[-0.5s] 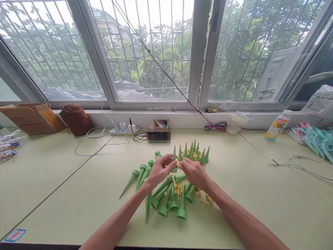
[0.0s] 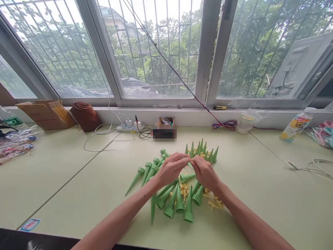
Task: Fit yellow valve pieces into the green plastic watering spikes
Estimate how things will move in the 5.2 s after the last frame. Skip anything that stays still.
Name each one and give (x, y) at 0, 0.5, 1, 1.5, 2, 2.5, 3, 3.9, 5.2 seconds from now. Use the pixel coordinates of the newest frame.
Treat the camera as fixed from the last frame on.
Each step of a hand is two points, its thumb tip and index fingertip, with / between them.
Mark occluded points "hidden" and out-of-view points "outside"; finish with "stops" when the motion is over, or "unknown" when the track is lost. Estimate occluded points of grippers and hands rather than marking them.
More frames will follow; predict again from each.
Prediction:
green plastic watering spike: (190, 165) (187, 162) (186, 161) (189, 155) (185, 164) (187, 159) stops
left hand: (185, 163)/(193, 161) (182, 161)/(183, 154) (184, 165)/(186, 155) (181, 158)/(181, 165) (182, 158)/(182, 172) (185, 166)/(190, 160) (179, 156)/(180, 165) (182, 163)/(186, 160) (184, 166)/(188, 158)

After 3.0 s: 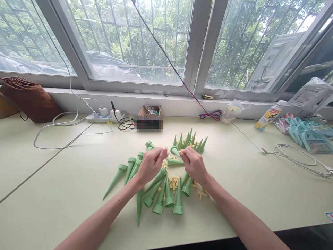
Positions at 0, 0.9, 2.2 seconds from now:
left hand: (167, 150)/(167, 159) (171, 158)/(174, 154) (172, 161)/(176, 151)

